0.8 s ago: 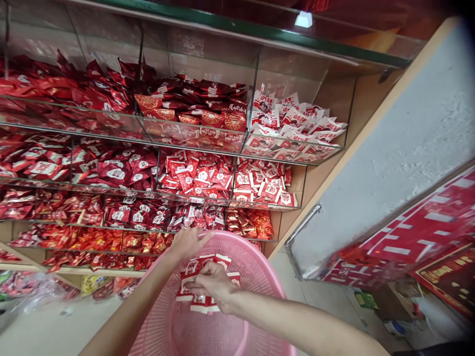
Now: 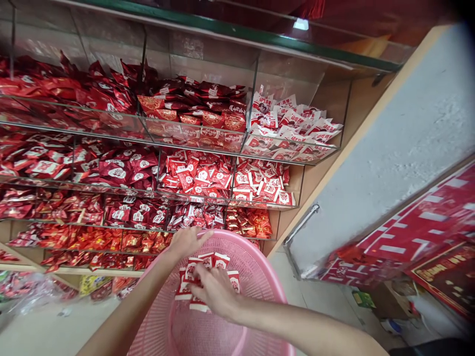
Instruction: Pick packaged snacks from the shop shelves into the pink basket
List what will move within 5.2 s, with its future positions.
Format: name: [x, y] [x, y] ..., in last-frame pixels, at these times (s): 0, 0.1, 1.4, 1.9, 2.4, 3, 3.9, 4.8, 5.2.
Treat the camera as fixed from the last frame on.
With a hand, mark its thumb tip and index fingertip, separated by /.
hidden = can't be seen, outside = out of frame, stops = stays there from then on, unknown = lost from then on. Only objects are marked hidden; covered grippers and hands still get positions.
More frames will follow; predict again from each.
pink plastic basket: [211, 305] [212, 303] [213, 287] [212, 285] [212, 292] [209, 302] [209, 304] [209, 301] [212, 287]
red and white snack packet: [194, 274] [193, 269] [207, 265] stops
red and white snack packet: hidden hidden [271, 189] [274, 188] [255, 205] [221, 256] [233, 270] stops
right hand: [191, 285]/[195, 280] [191, 293]/[192, 279] [278, 186]/[277, 188] [284, 190]/[280, 186] [270, 216]/[265, 211] [224, 258]/[223, 261] [235, 254]/[225, 257] [235, 276]/[230, 268] [236, 263]/[237, 267]

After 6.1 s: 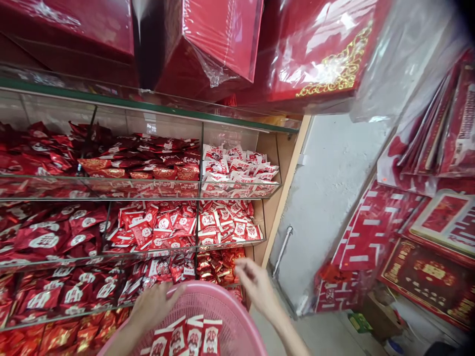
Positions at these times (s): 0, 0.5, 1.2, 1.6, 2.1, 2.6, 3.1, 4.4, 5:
pink plastic basket: [189, 328] [193, 320] [184, 324] [180, 344] outside outside outside outside outside
red and white snack packet: [177, 337] hidden hidden [170, 346] [171, 351] [169, 348] [170, 348] [167, 354] [169, 349]
red and white snack packet: [211, 338] [206, 332] [205, 334] [207, 343] [207, 345] [199, 349] hidden hidden hidden
red and white snack packet: hidden hidden [239, 226] [226, 241] [194, 289] [191, 327] [198, 337] [203, 344] [206, 339]
left hand: [183, 287]/[173, 289] [173, 291]/[166, 295] [173, 291]/[165, 299] [177, 290]/[167, 302] [175, 293]/[166, 300] [176, 291]/[162, 302] [175, 291]/[163, 302] [175, 294]/[162, 306] [175, 290]/[164, 299]
right hand: [236, 270]/[232, 268] [237, 232]/[238, 215] [238, 234]/[235, 226] [228, 241]/[229, 232] [197, 280]/[194, 279] [188, 332]/[193, 300] outside/[196, 336] [192, 328]/[188, 308] [223, 238]/[217, 234]

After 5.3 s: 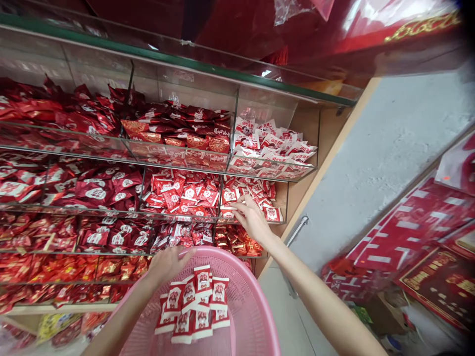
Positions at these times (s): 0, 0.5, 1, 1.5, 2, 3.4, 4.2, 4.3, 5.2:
pink plastic basket: [197, 315] [193, 327] [195, 332] [192, 335] [192, 335] [192, 321] [195, 324] [195, 327] [195, 335]
red and white snack packet: [219, 291] [217, 294] [219, 295] [216, 301] hidden hidden hidden hidden hidden
red and white snack packet: [239, 205] [234, 205] [218, 263] [213, 281] [214, 287] [212, 283] hidden hidden hidden
red and white snack packet: hidden hidden hidden hidden hidden [246, 209] [228, 278] [224, 284] [205, 282]
right hand: [234, 212]/[228, 208] [244, 202]/[242, 204] [223, 249]/[227, 253] [222, 269]/[215, 266] [220, 305]/[212, 292] [240, 205]/[241, 212] [233, 246]/[209, 263] [225, 255]/[204, 269] [195, 296]/[203, 269]

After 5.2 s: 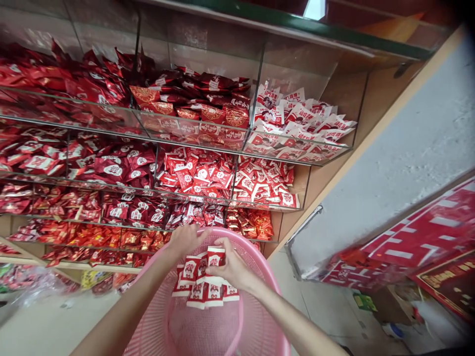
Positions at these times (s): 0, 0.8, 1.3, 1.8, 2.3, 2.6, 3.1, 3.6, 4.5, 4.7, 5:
pink plastic basket: [206, 303] [205, 300] [207, 298] [210, 291] [207, 290] [207, 289] [207, 298] [205, 305] stops
red and white snack packet: [216, 259] [203, 256] [205, 257] [218, 259] [213, 258] [214, 257] [215, 258] hidden hidden hidden hidden
red and white snack packet: hidden hidden hidden hidden [247, 182] [256, 187] [227, 227] [212, 249] [194, 258] [190, 261] [189, 263]
right hand: [207, 270]/[214, 247] [195, 262]/[195, 242] [202, 273]/[204, 258] [237, 213]/[232, 217] [246, 188]/[246, 175] [261, 184]/[255, 183] [232, 224]/[227, 221] [218, 247]/[219, 233] [192, 272]/[183, 253] [192, 274]/[182, 254] [193, 277]/[184, 260]

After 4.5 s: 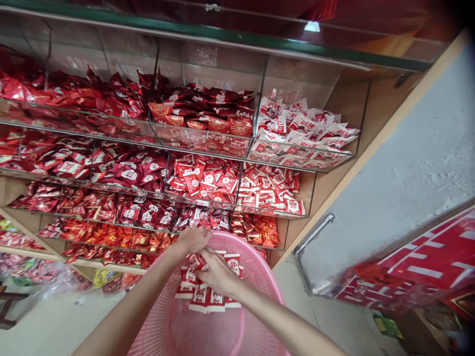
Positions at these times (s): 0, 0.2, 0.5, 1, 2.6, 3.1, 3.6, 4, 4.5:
pink plastic basket: [209, 305] [209, 305] [209, 307] [207, 310] [208, 287] [209, 286] [210, 289] [211, 292] [209, 304]
red and white snack packet: [199, 260] [195, 263] [194, 265] [190, 266] [199, 265] [201, 262] [203, 260] [205, 259] [203, 263]
red and white snack packet: hidden hidden hidden hidden hidden hidden [254, 177] [251, 212] [237, 228]
right hand: [197, 273]/[189, 254] [197, 275]/[188, 255] [197, 278]/[190, 261] [191, 279]/[192, 259] [244, 163]/[247, 156] [250, 170]/[251, 164] [257, 183]/[252, 176] [257, 207]/[258, 208] [240, 233]/[247, 218]

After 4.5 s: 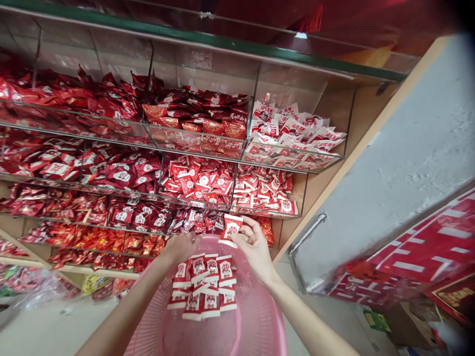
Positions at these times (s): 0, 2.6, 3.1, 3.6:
pink plastic basket: [204, 307] [203, 307] [203, 298] [203, 290]
red and white snack packet: [232, 229] [220, 265] [218, 262] [217, 259]
right hand: [234, 234]/[242, 219] [220, 276]/[221, 262] [272, 198]/[269, 190] [277, 188]/[274, 189]

